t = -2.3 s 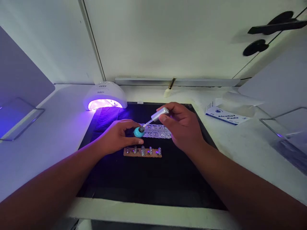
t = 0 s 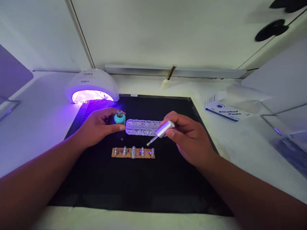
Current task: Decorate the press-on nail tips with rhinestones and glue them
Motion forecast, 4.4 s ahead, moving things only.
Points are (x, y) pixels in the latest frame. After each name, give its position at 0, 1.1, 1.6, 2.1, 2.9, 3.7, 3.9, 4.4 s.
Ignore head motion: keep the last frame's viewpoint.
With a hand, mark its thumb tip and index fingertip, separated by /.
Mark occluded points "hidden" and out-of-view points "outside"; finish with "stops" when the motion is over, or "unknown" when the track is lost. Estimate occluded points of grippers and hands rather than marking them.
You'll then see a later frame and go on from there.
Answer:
silver brush cap: (163, 130) (155, 137) (155, 136) (156, 134) (155, 136) (155, 138) stops
right hand: (162, 128)/(161, 129) (153, 136)/(153, 136) (154, 135)/(153, 135) (153, 133)/(153, 134) (152, 134)/(152, 134) (152, 137)/(152, 138) (151, 139)/(152, 140) (150, 140)/(152, 140)

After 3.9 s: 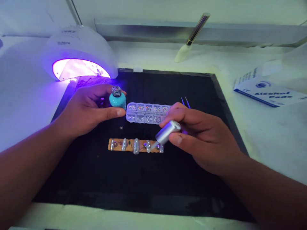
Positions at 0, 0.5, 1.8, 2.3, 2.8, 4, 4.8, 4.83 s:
silver brush cap: (167, 134) (167, 134) (166, 128) (165, 128) (167, 127) (171, 124) (170, 134) (169, 134)
right hand: (163, 132)/(164, 133) (162, 132)/(165, 133) (163, 128)/(164, 128) (161, 128)/(162, 128) (164, 128)/(166, 128) (167, 123)/(167, 124) (164, 133)/(168, 133) (163, 135)/(167, 134)

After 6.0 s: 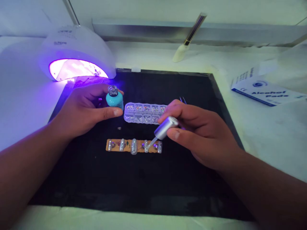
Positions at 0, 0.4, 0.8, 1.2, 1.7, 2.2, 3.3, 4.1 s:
silver brush cap: (165, 129) (169, 128) (165, 128) (168, 122) (164, 127) (166, 128) (163, 122) (164, 128)
right hand: (162, 127)/(163, 128) (166, 126)/(166, 127) (163, 127)/(165, 129) (165, 121)/(163, 121) (161, 125)/(161, 126) (163, 126)/(163, 127) (160, 121)/(161, 123) (162, 125)/(160, 126)

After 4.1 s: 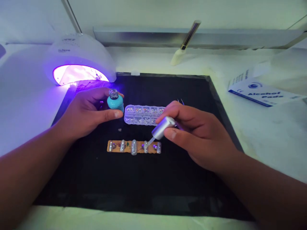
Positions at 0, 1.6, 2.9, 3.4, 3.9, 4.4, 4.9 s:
teal gel bottle: (115, 101) (119, 110) (113, 112) stops
silver brush cap: (162, 129) (176, 114) (173, 112) (172, 109) (179, 113) stops
wooden strip with nail tips: hidden (81, 67) (81, 67) (81, 67) (81, 67) (94, 79) (100, 84)
left hand: (123, 111)/(122, 102) (128, 117)/(127, 105) unknown
right hand: (160, 126)/(158, 127) (179, 109)/(170, 114) (173, 109)/(165, 106) (173, 107)/(165, 105) (180, 104)/(172, 105) (185, 107)/(172, 113) (182, 109)/(170, 116)

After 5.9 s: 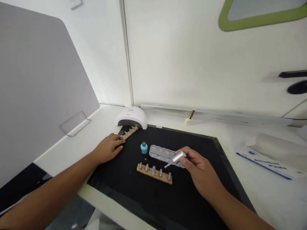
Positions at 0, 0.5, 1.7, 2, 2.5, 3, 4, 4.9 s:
teal gel bottle: (144, 148) (144, 148) (142, 149) (143, 148) (149, 148) (156, 150) (155, 153) (155, 153)
silver brush cap: (177, 158) (176, 158) (176, 161) (176, 160) (179, 158) (187, 151) (167, 153) (182, 148)
wooden strip with nail tips: (129, 133) (136, 139) (152, 138) stops
left hand: (123, 147)/(125, 141) (123, 149)/(129, 147) (138, 152)/(142, 144) (143, 156)/(145, 149) (150, 156)/(149, 150) (157, 159)/(157, 151) (159, 163)/(159, 154) (158, 162)/(160, 154)
right hand: (178, 155)/(174, 157) (177, 156)/(174, 157) (175, 158)/(172, 158) (176, 158)/(173, 158) (178, 156)/(175, 155) (186, 150)/(182, 147) (167, 154)/(165, 151) (182, 146)/(180, 144)

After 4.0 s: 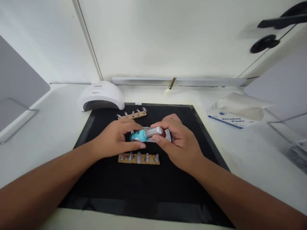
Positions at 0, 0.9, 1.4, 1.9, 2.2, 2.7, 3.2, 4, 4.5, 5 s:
teal gel bottle: (139, 136) (139, 135) (140, 136) (141, 136) (141, 136) (133, 134) (132, 132) stops
silver brush cap: (154, 132) (172, 122) (170, 122) (172, 122) (172, 122) (177, 136) (164, 147) (163, 147) (165, 139) (163, 144)
left hand: (145, 145)/(144, 134) (144, 143)/(145, 133) (144, 144)/(146, 133) (145, 145)/(148, 132) (145, 145)/(148, 132) (137, 144)/(141, 132) (135, 142)/(139, 131) stops
right hand: (154, 133)/(152, 130) (172, 119)/(169, 118) (170, 119)/(168, 118) (173, 119)/(169, 117) (174, 119)/(169, 117) (178, 132)/(173, 132) (164, 146)/(160, 146) (163, 145)/(160, 146) (164, 137)/(162, 138) (162, 142)/(159, 143)

